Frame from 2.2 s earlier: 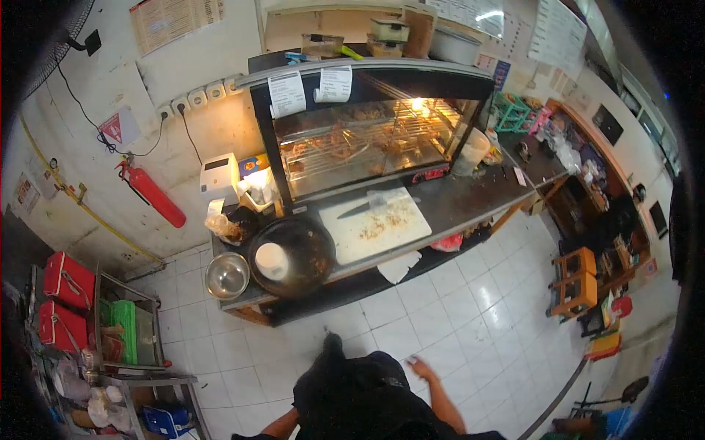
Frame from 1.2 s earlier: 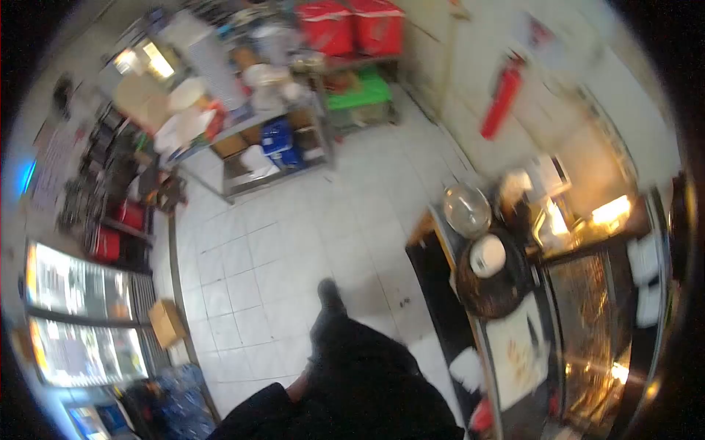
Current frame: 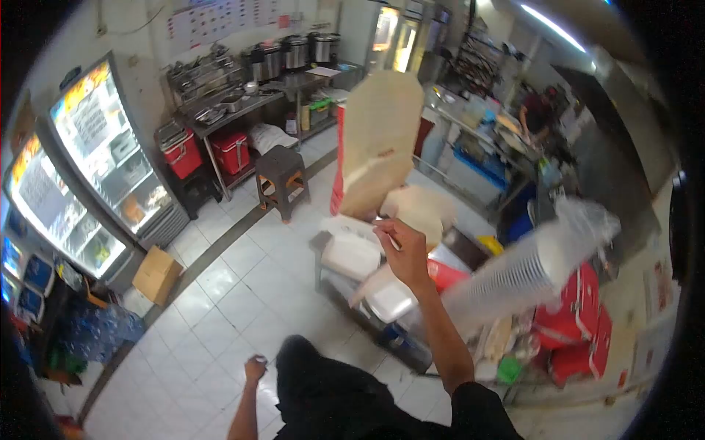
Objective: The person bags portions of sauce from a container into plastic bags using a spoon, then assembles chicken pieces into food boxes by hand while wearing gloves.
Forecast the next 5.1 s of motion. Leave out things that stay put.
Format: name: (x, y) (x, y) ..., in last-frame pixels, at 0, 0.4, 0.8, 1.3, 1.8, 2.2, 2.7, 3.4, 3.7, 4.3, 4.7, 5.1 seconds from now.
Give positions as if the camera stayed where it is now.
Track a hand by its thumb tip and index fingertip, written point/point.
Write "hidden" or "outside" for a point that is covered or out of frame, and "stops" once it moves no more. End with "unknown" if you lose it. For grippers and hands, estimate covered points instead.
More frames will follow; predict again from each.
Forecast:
stack of red paper food boxes: (372, 148) (372, 148) (377, 139) (383, 128) (390, 119) (395, 116) (399, 104) (394, 92) (370, 130) (372, 151) (366, 147) (409, 161)
red paper food box: hidden hidden hidden hidden hidden hidden hidden (351, 44) (211, 121) (249, 304) (356, 402) outside
left hand: (267, 360)/(264, 358) (314, 152)/(319, 147) (373, 103)/(386, 104) (373, 101)/(392, 101) (374, 107)/(391, 106) (371, 109)/(393, 107) (368, 112)/(389, 107) (366, 116)/(387, 109) (368, 126)/(388, 117) (351, 136)/(356, 138) (328, 147)/(332, 151) (380, 290)/(378, 283)
right hand: (381, 231)/(380, 224) (306, 152)/(295, 133) (312, 94)/(319, 79) (353, 89)/(363, 95) (399, 104)/(388, 111) (393, 110)/(385, 112) (392, 102)/(383, 103) (349, 18)/(352, 21) (199, 83)/(186, 91) (229, 302)/(235, 315) (346, 419)/(355, 427) outside

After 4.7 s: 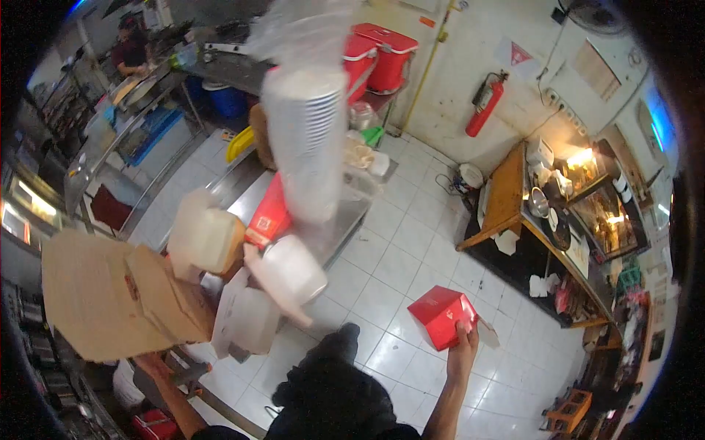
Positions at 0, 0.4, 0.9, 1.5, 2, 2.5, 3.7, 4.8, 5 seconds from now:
stack of red paper food boxes: (123, 302) (139, 265) stops
red paper food box: (443, 316) (486, 261) (494, 89) (473, 84) (444, 60) (437, 60) (467, 88) (581, 253) (597, 262)
red cooler lid: (386, 36) (386, 36) (386, 36) (386, 30) (343, 38) (404, 56) stops
paper-wrapped rice portion: hidden hidden hidden hidden hidden hidden (426, 63) (516, 106) (561, 152)
left hand: (131, 349)/(133, 340) (296, 290)/(285, 291) (430, 85)/(427, 88) (397, 30)/(387, 29) (363, 36)/(356, 40) (398, 42)/(394, 41) (422, 57)/(410, 65) (513, 107)/(508, 103) (561, 151)/(556, 148)
right hand: (465, 324)/(469, 311) (500, 254)/(499, 250) (497, 89)/(496, 87) (474, 77)/(474, 78) (448, 57)/(446, 58) (438, 56)/(435, 57) (476, 82)/(475, 83) (597, 250)/(595, 251) (607, 258)/(605, 260)

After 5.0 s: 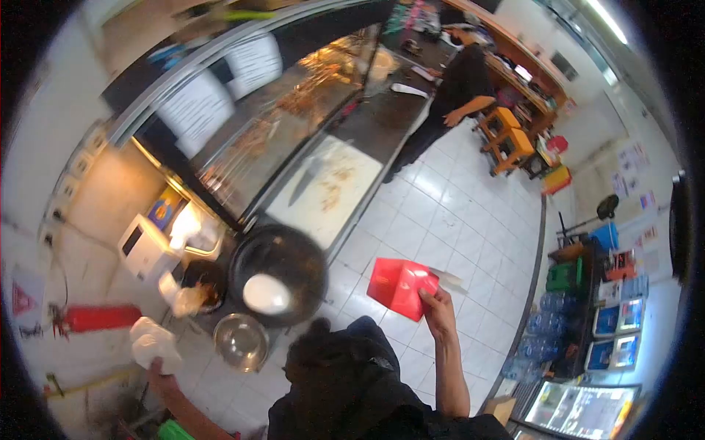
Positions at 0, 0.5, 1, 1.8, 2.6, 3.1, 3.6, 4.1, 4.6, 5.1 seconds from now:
red paper food box: (403, 287) (371, 145) (376, 123) (390, 121) (381, 139) stops
red paper food box: hidden hidden (388, 115) (399, 105) (389, 107) stops
paper-wrapped rice portion: (155, 345) (381, 165) (374, 143) (388, 131) (379, 142) (375, 150) stops
left hand: (155, 354)/(149, 341) (386, 168)/(374, 156) (377, 140)/(369, 140) (391, 122)/(375, 128) (387, 142)/(373, 136) (313, 162)/(308, 173) (362, 137)/(353, 130) (381, 130)/(364, 138) (402, 99)/(386, 107) (380, 96)/(374, 88)
right hand: (420, 288)/(417, 279) (371, 134)/(373, 141) (375, 113)/(375, 118) (391, 108)/(391, 107) (393, 112)/(383, 99) (384, 78)/(380, 71) (357, 63)/(360, 70) (399, 106)/(393, 101) (414, 108)/(412, 105) (419, 108)/(417, 103)

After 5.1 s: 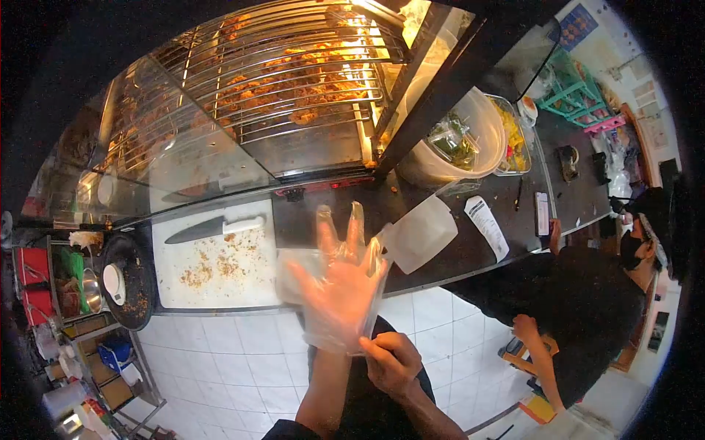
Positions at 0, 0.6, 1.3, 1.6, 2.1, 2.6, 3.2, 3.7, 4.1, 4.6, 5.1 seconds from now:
fried chicken piece: hidden hidden hidden hidden (281, 120) (279, 293) (340, 270) stops
fried chicken piece: hidden hidden hidden hidden hidden hidden hidden hidden (316, 92) (373, 191) (435, 234)
left hand: (288, 261)/(327, 217) (292, 163)/(267, 139) (222, 165)/(197, 157) (259, 135)/(227, 120) (300, 131)/(287, 115) (236, 284)/(286, 267) (300, 226)/(299, 217) (345, 93)/(335, 82) (340, 95)/(328, 84) (376, 210)/(380, 198) (447, 236)/(443, 233)
right hand: (364, 347)/(364, 341) (386, 368)/(382, 354) (386, 361)/(383, 354) (394, 359)/(392, 350) (407, 359)/(405, 352) (405, 354)/(404, 349) (410, 357)/(409, 352) (425, 358)/(423, 352) (417, 359)/(415, 353) (430, 355)/(428, 348) (448, 360)/(448, 353)

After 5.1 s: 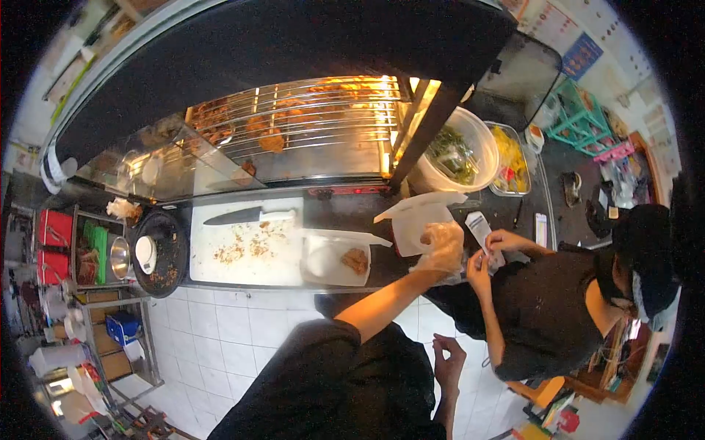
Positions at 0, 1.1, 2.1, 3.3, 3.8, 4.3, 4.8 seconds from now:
fried chicken piece: (434, 234) (433, 217) hidden hidden hidden hidden hidden
fried chicken piece: (271, 141) hidden (258, 150) (290, 137) hidden hidden hidden
left hand: (445, 238)/(441, 235) (283, 144)/(268, 131) (275, 152)/(267, 154) (285, 132)/(287, 128) (256, 147)/(267, 133) (146, 215)/(150, 214) (131, 189)/(127, 187)
right hand: (437, 341)/(437, 336) (397, 336)/(395, 327) (404, 339)/(403, 331) (415, 343)/(413, 336) (397, 329)/(396, 321) (303, 270)/(300, 261) (275, 289)/(272, 279)

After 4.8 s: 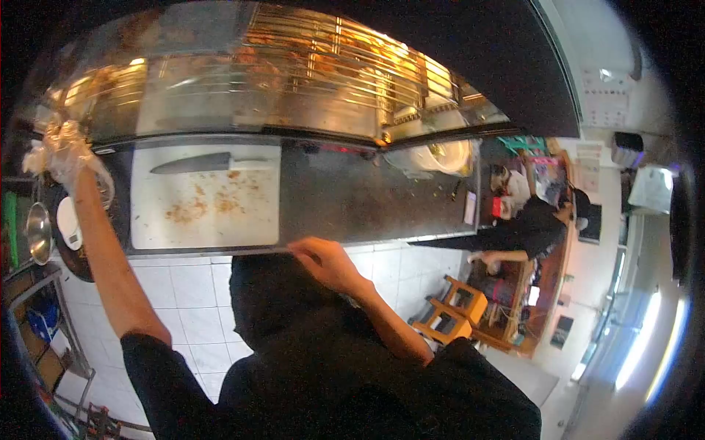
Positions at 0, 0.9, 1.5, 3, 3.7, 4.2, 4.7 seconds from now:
left hand: (69, 125)/(62, 123) (204, 125)/(186, 106) (277, 170)/(248, 128) (282, 267)/(304, 246) (233, 252)/(249, 232) (250, 244)/(266, 225) (194, 301)/(193, 294)
right hand: (301, 257)/(294, 245) (332, 270)/(324, 259) (352, 251)/(348, 240) (328, 215)/(334, 216) (305, 215)/(311, 213) (320, 199)/(325, 197) (343, 173)/(348, 165)

